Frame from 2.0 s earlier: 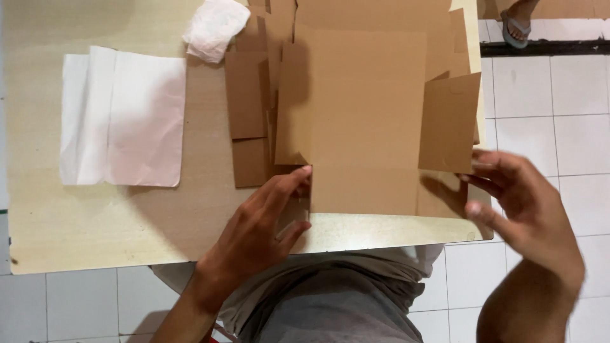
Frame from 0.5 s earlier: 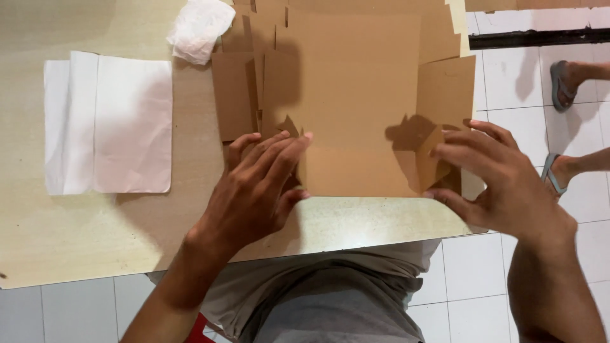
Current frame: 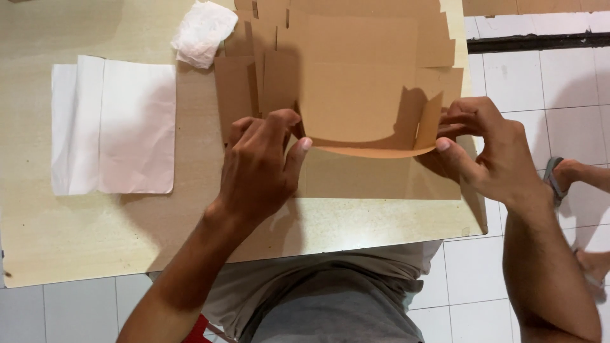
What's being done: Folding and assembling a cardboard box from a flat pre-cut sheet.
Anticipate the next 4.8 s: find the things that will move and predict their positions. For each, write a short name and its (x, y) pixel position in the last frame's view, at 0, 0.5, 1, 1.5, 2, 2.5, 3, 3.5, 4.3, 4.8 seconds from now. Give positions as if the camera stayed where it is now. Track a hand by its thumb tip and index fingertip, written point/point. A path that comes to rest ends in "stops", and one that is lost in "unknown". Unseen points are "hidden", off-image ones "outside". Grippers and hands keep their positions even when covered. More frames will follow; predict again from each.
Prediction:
brown cardboard box blank: (360, 84) (362, 84) (366, 78) (364, 70) (331, 46) (334, 51) (335, 37) (327, 36) (327, 33) (328, 27)
left hand: (302, 140)/(296, 130) (302, 130)/(310, 120) (322, 138)/(323, 128) (301, 110)/(305, 116) (221, 94)/(229, 97) (243, 110)/(252, 101) (281, 115)/(276, 123) (276, 104)/(273, 112) (286, 108)/(283, 128) (308, 100)/(299, 117)
right hand: (442, 139)/(447, 112) (436, 173)/(439, 146) (424, 146)/(441, 138) (371, 155)/(378, 135) (326, 149)/(327, 106) (289, 133)/(293, 128) (315, 183)/(329, 141) (301, 149)/(300, 147) (296, 136)/(305, 142) (301, 132)/(310, 128)

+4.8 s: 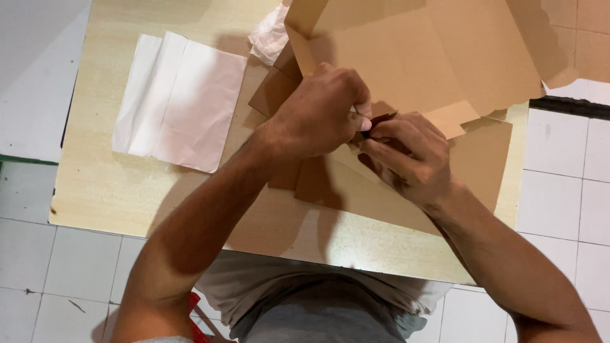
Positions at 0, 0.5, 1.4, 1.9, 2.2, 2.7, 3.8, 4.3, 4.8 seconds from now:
left hand: (368, 118)/(357, 132) (367, 117)/(360, 128) (368, 115)/(347, 127) (370, 115)/(351, 128) (367, 113)/(353, 124) (368, 113)/(357, 125) (370, 113)/(364, 122) stops
right hand: (357, 146)/(367, 144) (369, 138)/(362, 140) (368, 134)/(368, 146) (371, 132)/(374, 150) (369, 133)/(376, 151) (368, 136)/(369, 146) (370, 133)/(366, 142) stops

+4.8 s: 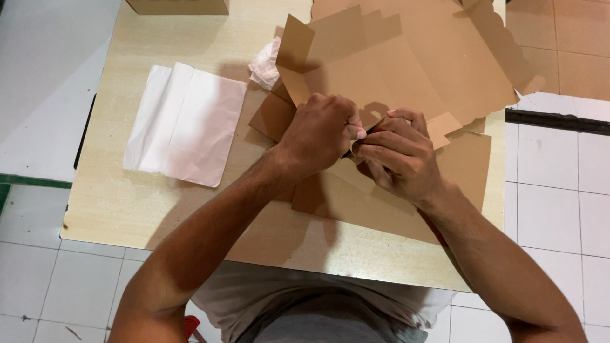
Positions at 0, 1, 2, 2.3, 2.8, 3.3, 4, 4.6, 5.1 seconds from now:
left hand: (361, 128)/(355, 136) (357, 134)/(358, 144) (343, 144)/(347, 148) (345, 146)/(350, 150) (332, 149)/(351, 144) (327, 148)/(349, 134) (347, 155)/(356, 143) stops

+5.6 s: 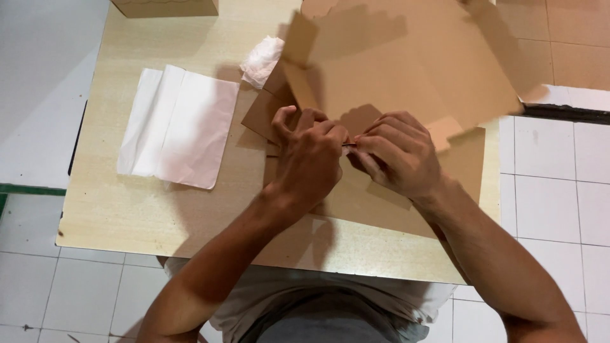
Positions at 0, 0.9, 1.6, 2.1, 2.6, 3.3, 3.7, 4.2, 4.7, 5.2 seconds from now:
brown cardboard box blank: (396, 69) (404, 78) (402, 78) (403, 73) (402, 72) (411, 111) (414, 141) (408, 151) (417, 154) (420, 157)
left hand: (335, 147)/(342, 146) (338, 144)/(338, 140) (343, 151)/(338, 137) (346, 161)/(337, 112) (315, 75)/(305, 40) (315, 99)/(320, 92) (316, 114)/(332, 115) (328, 116)/(328, 117) (336, 114)/(330, 125) (337, 121)/(337, 120)
right hand: (355, 142)/(356, 147) (348, 150)/(351, 137) (345, 154)/(345, 129) (407, 142)/(397, 106) (425, 133)/(407, 130) (405, 185)/(386, 176) (354, 91)/(341, 63) (334, 87)/(324, 88) (352, 102)/(333, 111) (339, 102)/(325, 99)

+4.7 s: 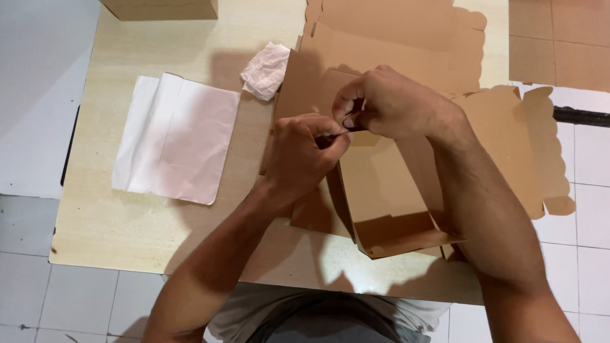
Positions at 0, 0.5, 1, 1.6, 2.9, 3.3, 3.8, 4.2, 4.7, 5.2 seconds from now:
brown cardboard box blank: (429, 176) (432, 179) (431, 183) (432, 186) (432, 186) (427, 181) (389, 197) (287, 170) (256, 214) (240, 220)
left hand: (345, 133)/(338, 144) (346, 140)/(346, 139) (350, 141)/(350, 142) (347, 147)/(346, 147) (349, 142)/(345, 141) (330, 141)/(333, 142) (340, 52)/(334, 61) (401, 71)/(380, 70) (357, 219)/(358, 205) (343, 221)/(345, 223)
right hand: (360, 118)/(341, 127) (348, 118)/(333, 114) (351, 117)/(334, 107) (354, 128)/(335, 121) (350, 135)/(335, 128) (348, 129)/(345, 119) (385, 72)/(374, 88) (398, 132)/(391, 121) (369, 239)/(362, 238) (351, 238)/(353, 247)

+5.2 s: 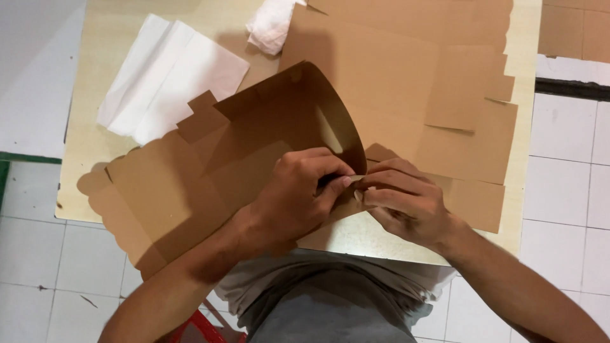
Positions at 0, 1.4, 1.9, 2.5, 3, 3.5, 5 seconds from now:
brown cardboard box blank: (243, 171) (263, 149) (265, 149) (266, 151) (268, 152) stops
creased white paper sheet: (170, 84) (178, 64) stops
left hand: (351, 176)/(352, 178) (374, 172)/(375, 172) (375, 171)/(373, 173) (378, 175)/(376, 176) (381, 176)/(380, 176) (377, 174)/(382, 174) (387, 176)/(386, 180)
right hand: (358, 194)/(360, 203) (384, 179)/(386, 196) (388, 179)/(389, 193) (385, 175)/(393, 194) (387, 173)/(396, 191) (390, 179)/(397, 194) (395, 180)/(397, 197)

